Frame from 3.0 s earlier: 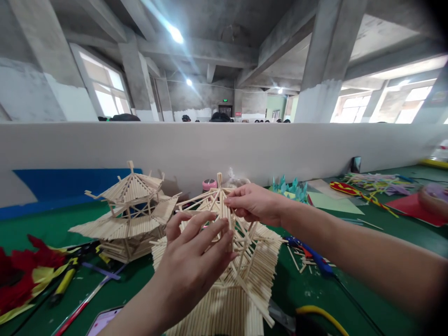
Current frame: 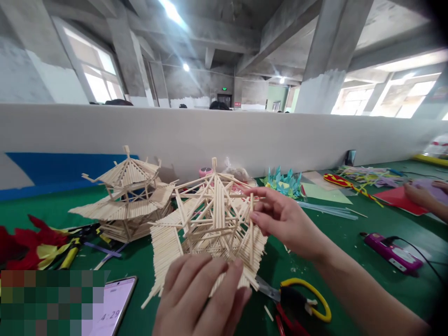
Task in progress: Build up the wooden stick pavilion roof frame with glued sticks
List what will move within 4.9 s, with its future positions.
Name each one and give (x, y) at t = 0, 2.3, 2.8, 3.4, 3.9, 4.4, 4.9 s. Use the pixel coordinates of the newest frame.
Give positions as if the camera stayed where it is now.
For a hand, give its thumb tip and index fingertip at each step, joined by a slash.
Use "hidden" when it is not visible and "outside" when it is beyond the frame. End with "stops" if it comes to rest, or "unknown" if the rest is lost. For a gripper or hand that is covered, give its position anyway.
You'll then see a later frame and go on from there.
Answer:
short wooden stick: (251, 215) (235, 201) (225, 207) stops
left hand: (235, 276)/(239, 260) (219, 262)/(221, 261) (225, 232)/(232, 222) (220, 242)/(230, 226) (220, 238)/(230, 228) (220, 229)/(225, 223) (218, 231)/(227, 223)
right hand: (251, 216)/(245, 198) (234, 199)/(239, 209) (228, 201)/(243, 210) (227, 202)/(232, 201) (226, 199)/(231, 205) stops

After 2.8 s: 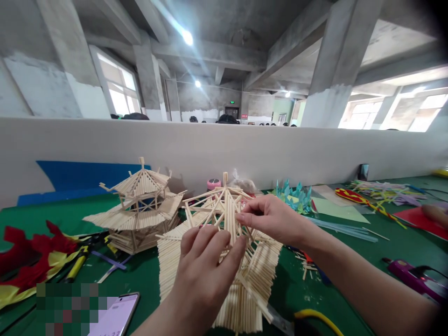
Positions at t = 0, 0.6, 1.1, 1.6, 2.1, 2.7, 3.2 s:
left hand: (237, 251)/(245, 241) (233, 264)/(242, 246) (232, 258)/(242, 247) (232, 248)/(237, 242) (229, 250)/(239, 241) (230, 248)/(242, 241) (233, 245)/(243, 239)
right hand: (240, 218)/(256, 229) (239, 219)/(244, 218) (238, 216)/(243, 222) (239, 216)/(246, 223) (238, 216)/(245, 222) (291, 201)/(287, 208) (288, 236)/(285, 241)

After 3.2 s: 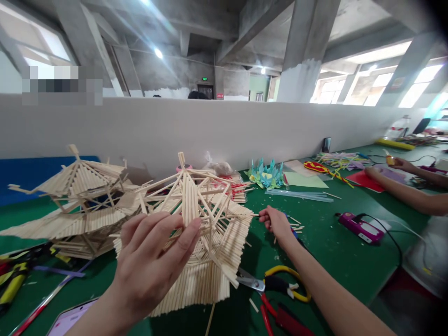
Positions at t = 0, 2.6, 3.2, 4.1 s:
short wooden stick: hidden (114, 253) (168, 225) (173, 227)
left hand: (190, 233)/(199, 225) (113, 267)/(137, 249) (187, 233)/(186, 246) (169, 239)/(173, 252)
right hand: (258, 211)/(257, 216) (194, 204)/(183, 211) (182, 222)/(177, 216) (203, 218)/(206, 223)

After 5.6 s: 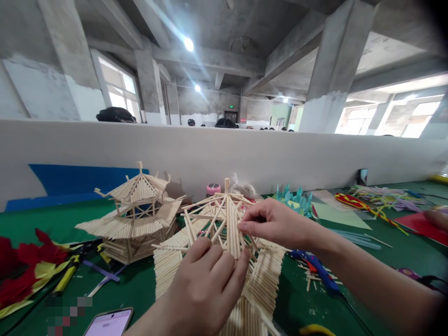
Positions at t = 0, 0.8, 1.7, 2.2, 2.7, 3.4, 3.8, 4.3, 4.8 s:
short wooden stick: (239, 235) hidden (294, 291) stops
short wooden stick: hidden hidden hidden hidden (275, 258) (252, 222) (246, 229) stops
left hand: (237, 273)/(249, 254) (236, 281)/(249, 267) unknown
right hand: (242, 230)/(249, 241) (251, 224)/(254, 229) (310, 278)/(308, 287) outside (280, 281)/(275, 281) (249, 224)/(254, 235) (244, 228)/(251, 242) (248, 215)/(243, 211) (247, 212)/(242, 209)

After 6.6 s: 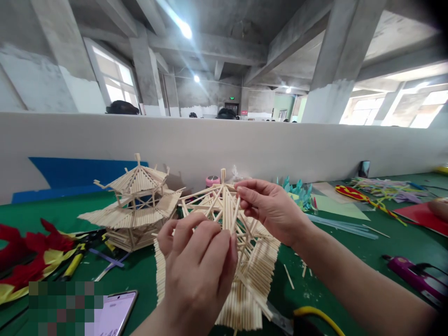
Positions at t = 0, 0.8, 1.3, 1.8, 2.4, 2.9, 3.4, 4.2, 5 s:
left hand: (234, 238)/(234, 244) (231, 240)/(239, 237) (230, 242)/(234, 235) (229, 241)/(234, 231) (230, 239)/(236, 234) (231, 239)/(239, 234) stops
right hand: (240, 189)/(237, 188) (234, 200)/(227, 201) (236, 201)/(227, 200) (235, 202)/(227, 200) (236, 200)/(226, 200) (234, 201)/(228, 198) (238, 196)/(228, 199) (239, 204)/(229, 204) (240, 205)/(233, 206)

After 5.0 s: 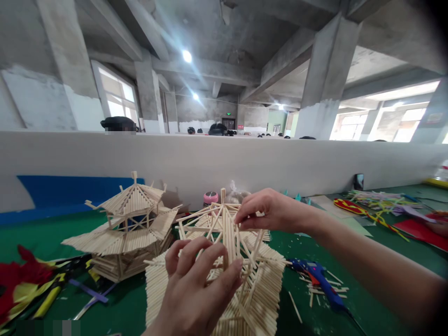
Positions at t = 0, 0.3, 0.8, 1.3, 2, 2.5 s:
short wooden stick: (237, 243) (244, 243) (271, 299) outside outside outside
left hand: (233, 270)/(243, 267) (229, 270)/(242, 267) (244, 317)/(250, 292) outside unknown
right hand: (243, 229)/(235, 230) (252, 232)/(248, 233) (288, 286)/(286, 287) outside outside outside

